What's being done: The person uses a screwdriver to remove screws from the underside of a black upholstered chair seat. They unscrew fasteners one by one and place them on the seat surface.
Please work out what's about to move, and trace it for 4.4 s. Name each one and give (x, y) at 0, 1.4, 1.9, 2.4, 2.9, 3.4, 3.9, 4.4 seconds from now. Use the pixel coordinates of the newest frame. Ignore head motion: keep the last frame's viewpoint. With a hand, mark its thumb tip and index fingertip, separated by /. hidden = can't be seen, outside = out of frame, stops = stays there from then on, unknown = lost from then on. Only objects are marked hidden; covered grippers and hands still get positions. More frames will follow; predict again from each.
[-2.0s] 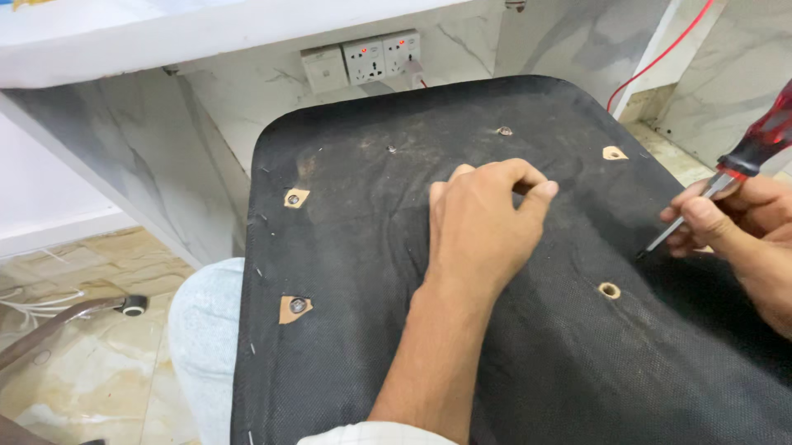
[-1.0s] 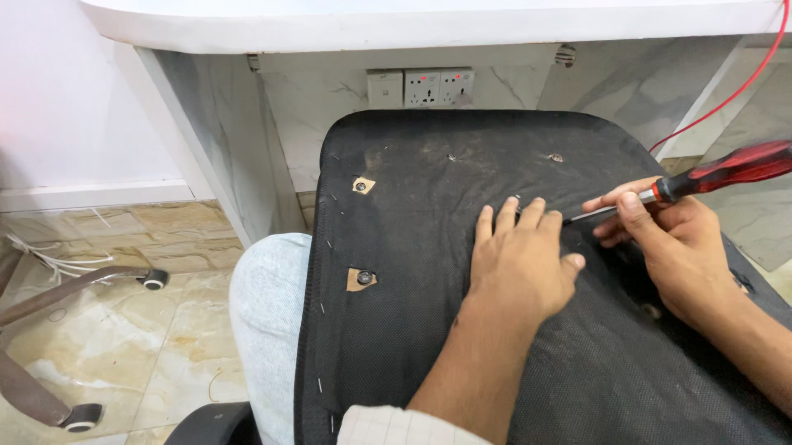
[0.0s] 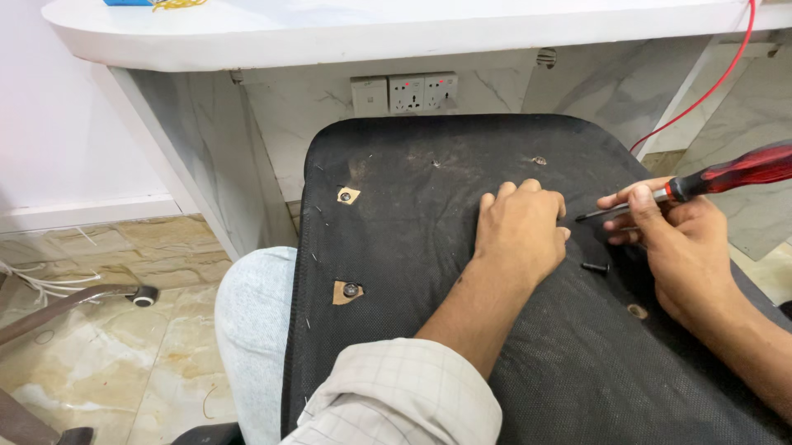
red and black screwdriver: (693, 185) (769, 132) (726, 142) (734, 134) (715, 49) (634, 51) (683, 72) (655, 63)
left hand: (564, 235)/(557, 217) (511, 240)/(517, 235) (595, 198)/(614, 181) (592, 162)/(586, 143) (578, 166)/(581, 155) (580, 168)/(569, 156) (580, 159)/(572, 152) (581, 166)/(577, 153)
right hand: (640, 189)/(623, 200) (737, 130)/(717, 158) (684, 145)/(665, 167) (685, 140)/(665, 164) (666, 58)/(652, 81) (598, 80)/(592, 95) (640, 79)/(632, 95) (616, 89)/(607, 106)

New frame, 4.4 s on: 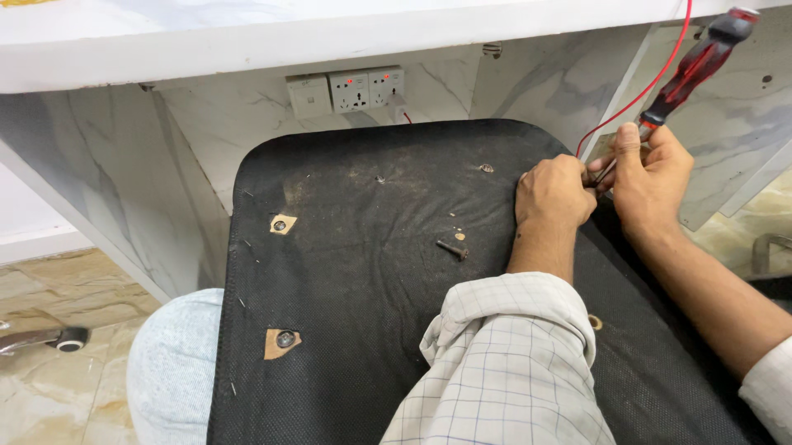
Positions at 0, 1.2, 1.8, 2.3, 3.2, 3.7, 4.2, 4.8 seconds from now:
red and black screwdriver: (665, 104) (632, 106) (631, 109) (660, 113) (643, 109) stops
right hand: (627, 123)/(617, 138) (606, 153)/(604, 158) (606, 154)/(600, 154) (611, 154)/(622, 158) (606, 151)/(607, 158) (608, 151)/(601, 154) (606, 151)/(604, 156) (611, 151)/(599, 150)

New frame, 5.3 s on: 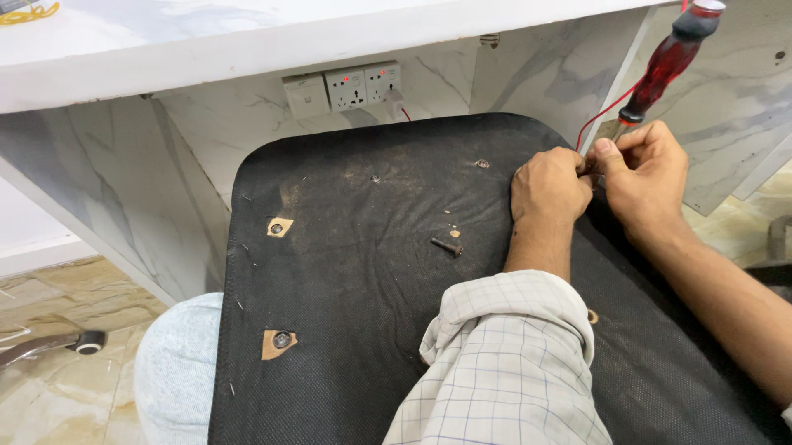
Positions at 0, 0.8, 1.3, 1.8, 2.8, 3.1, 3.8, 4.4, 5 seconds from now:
right hand: (605, 139)/(618, 145) (602, 140)/(597, 140) (603, 142)/(611, 146) (608, 142)/(594, 136) (597, 141)/(609, 142) (605, 141)/(594, 140) (606, 141)/(600, 140) (601, 140)/(608, 142) (598, 143)/(596, 152)

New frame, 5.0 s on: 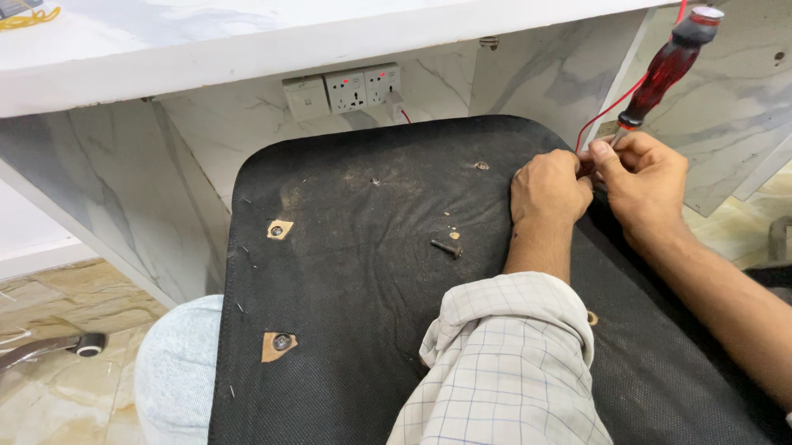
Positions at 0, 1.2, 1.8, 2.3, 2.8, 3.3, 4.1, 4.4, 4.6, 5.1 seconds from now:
right hand: (599, 144)/(596, 153) (601, 147)/(606, 152) (610, 140)/(604, 142) (609, 141)/(622, 145) (606, 143)/(601, 146) (609, 144)/(599, 134) (614, 135)/(602, 139) (604, 142)/(614, 148) (601, 144)/(604, 146) (606, 142)/(612, 147)

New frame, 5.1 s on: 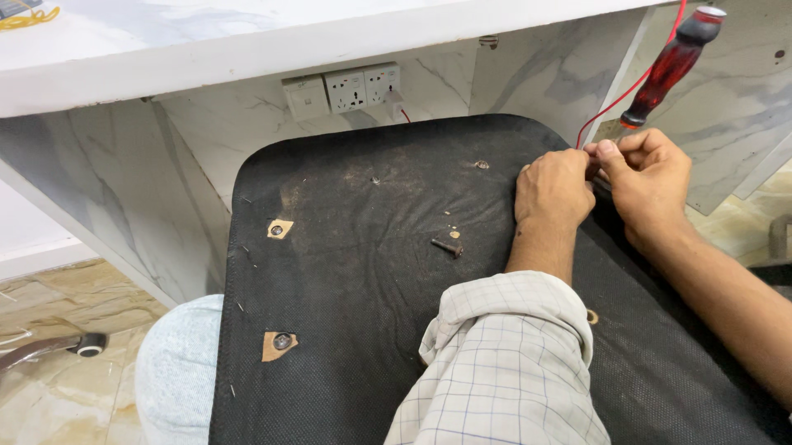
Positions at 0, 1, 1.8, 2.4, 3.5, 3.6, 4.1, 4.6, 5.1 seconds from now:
left hand: (585, 182)/(582, 175) (588, 178)/(580, 173) (592, 180)/(588, 167) (590, 178)/(594, 163) (586, 183)/(577, 171) stops
right hand: (607, 142)/(614, 147) (611, 143)/(598, 141) (606, 147)/(600, 147) (607, 146)/(606, 145) (611, 142)/(604, 141) (613, 139)/(604, 145) (606, 140)/(619, 146) (603, 139)/(614, 148) (609, 141)/(605, 148)

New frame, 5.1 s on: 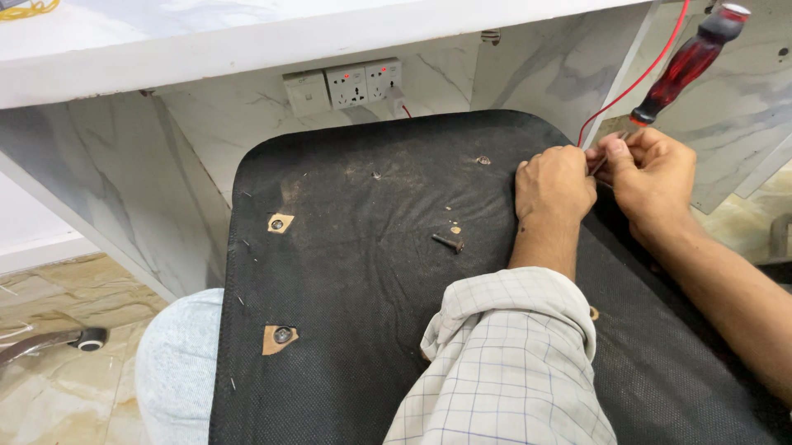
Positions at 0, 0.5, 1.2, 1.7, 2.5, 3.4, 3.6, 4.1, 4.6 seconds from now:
red and black screwdriver: (657, 98) (635, 98) (645, 97) (655, 99) (657, 107) (659, 102) (672, 104) (675, 112) (647, 111)
right hand: (611, 138)/(607, 146) (602, 140)/(599, 141) (604, 140)/(610, 148) (607, 141)/(603, 145) (624, 121)/(651, 129) (640, 119)/(637, 114) (651, 116)/(643, 110) (655, 114)/(656, 93) (612, 118)/(640, 121)

